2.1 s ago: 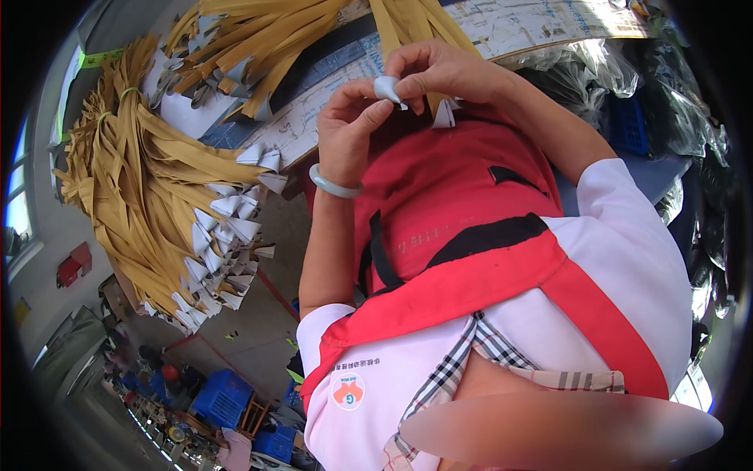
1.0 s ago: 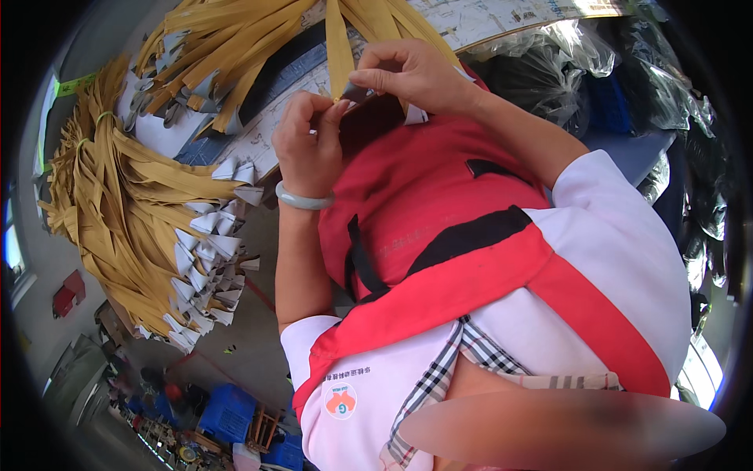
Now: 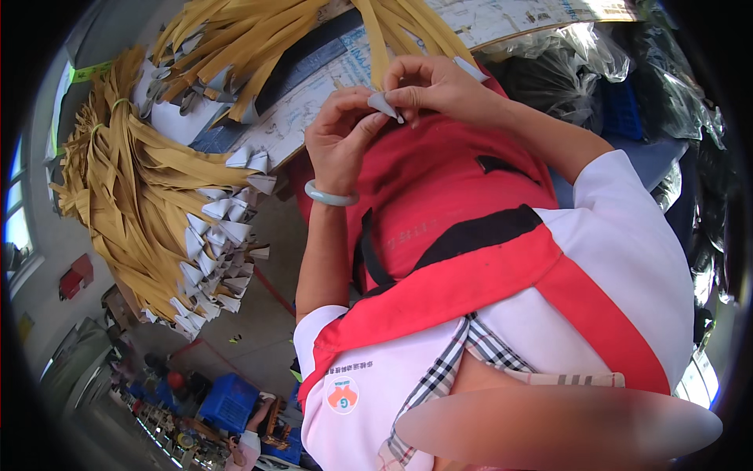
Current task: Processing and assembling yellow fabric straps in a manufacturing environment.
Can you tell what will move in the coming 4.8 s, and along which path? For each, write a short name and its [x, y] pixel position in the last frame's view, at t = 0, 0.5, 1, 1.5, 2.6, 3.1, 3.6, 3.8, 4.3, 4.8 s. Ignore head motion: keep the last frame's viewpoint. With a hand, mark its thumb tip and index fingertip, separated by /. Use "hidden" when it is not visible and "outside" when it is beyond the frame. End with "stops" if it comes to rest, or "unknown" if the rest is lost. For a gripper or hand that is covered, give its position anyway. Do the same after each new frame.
tied bundle of yellow straps with grey tips: [247, 35] [237, 53] [249, 44] [248, 36] [254, 24] [248, 33] [251, 32] [248, 35] [243, 29] [251, 26]
left hand: [384, 119]/[376, 101] [368, 100]/[359, 99] [343, 93]/[332, 86] [328, 93]/[320, 98] [386, 101]/[381, 94] [359, 94]/[356, 82] [352, 77]/[344, 74] [353, 71]/[345, 62] [319, 80]/[306, 87] [388, 91]/[392, 80]
right hand: [391, 104]/[395, 103] [375, 90]/[380, 89] [360, 75]/[357, 72] [376, 51]/[383, 59] [404, 83]/[390, 81] [382, 94]/[378, 84] [357, 74]/[363, 67] [359, 49]/[354, 44] [386, 35]/[396, 43] [473, 77]/[477, 75]

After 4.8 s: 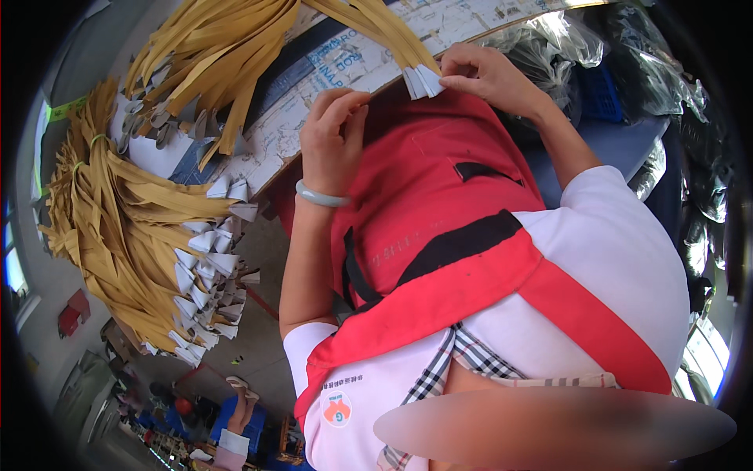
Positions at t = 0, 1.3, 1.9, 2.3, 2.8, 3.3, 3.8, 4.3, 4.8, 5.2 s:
tied bundle of yellow straps with grey tips: [218, 53] [215, 49] [212, 57] [227, 39] [222, 45] [219, 51] [221, 46] [224, 39] [213, 52] [216, 53]
left hand: [360, 108]/[363, 96] [333, 81]/[327, 79] [322, 88]/[315, 94] [232, 132]/[226, 124] [405, 106]/[408, 97] [397, 108]/[403, 99] [389, 102]/[394, 96] [351, 88]/[345, 82] [330, 93]/[324, 79] [324, 82]/[314, 82]
right hand: [445, 83]/[450, 80] [332, 69]/[339, 61] [343, 53]/[350, 60] [438, 94]/[443, 93] [417, 96]/[417, 99] [411, 80]/[411, 79] [411, 81]/[411, 81] [375, 76]/[361, 75] [347, 83]/[341, 84] [334, 81]/[334, 76]

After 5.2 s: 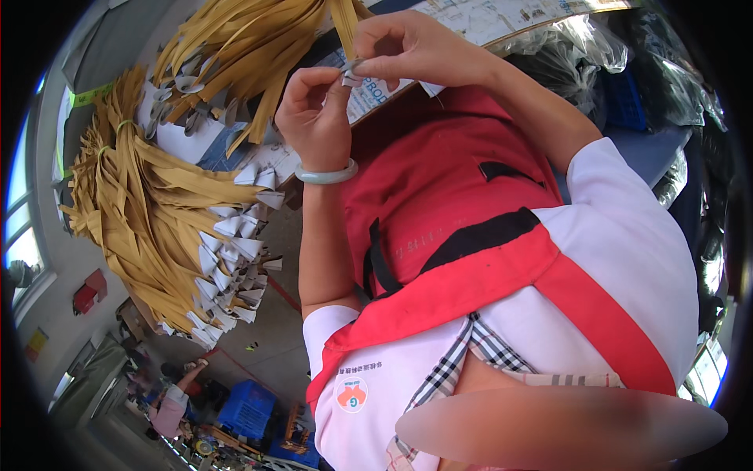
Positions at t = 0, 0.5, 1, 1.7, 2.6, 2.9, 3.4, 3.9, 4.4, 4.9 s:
tied bundle of yellow straps with grey tips: [247, 45] [243, 51] [249, 49] [254, 35] [257, 24] outside [254, 12] [281, 17] [291, 11] [490, 18]
left hand: [354, 77]/[344, 76] [343, 88]/[340, 85] [197, 141]/[185, 139] [398, 97]/[390, 86] [347, 64]/[341, 66] [342, 91]/[341, 89] [291, 108]/[285, 107] [308, 113]/[296, 99] [315, 114]/[312, 102] [304, 103]/[308, 96]
right hand: [364, 76]/[364, 71] [357, 67]/[356, 69] [420, 53]/[429, 54] [407, 75]/[398, 71] [355, 56]/[361, 49] [352, 67]/[352, 68] [371, 45]/[383, 50] outside outside unknown

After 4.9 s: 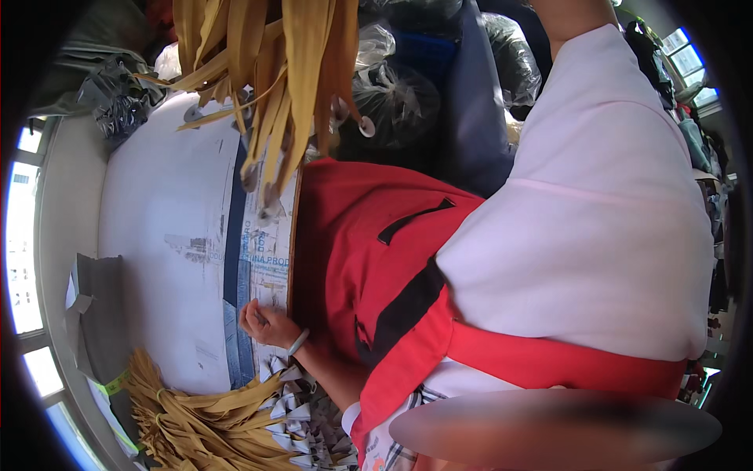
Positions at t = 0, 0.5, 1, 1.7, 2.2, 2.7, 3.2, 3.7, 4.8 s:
tied bundle of yellow straps with grey tips: [284, 144] [429, 39] [396, 35] [485, 48] [477, 52] [474, 49] [472, 39] [481, 37] [318, 115]
tied bundle of yellow straps with white tips: [200, 418] [200, 418] [200, 418] [200, 418] [200, 418] [200, 418] [200, 418] [200, 418] [230, 416]
left hand: [258, 308]/[255, 302] [258, 310]/[257, 307] [256, 311]/[256, 311] [251, 314]/[252, 315] [250, 315]/[251, 313] [252, 315]/[252, 312] [256, 312]/[257, 307] [262, 300]/[262, 296] [159, 392]/[155, 400]

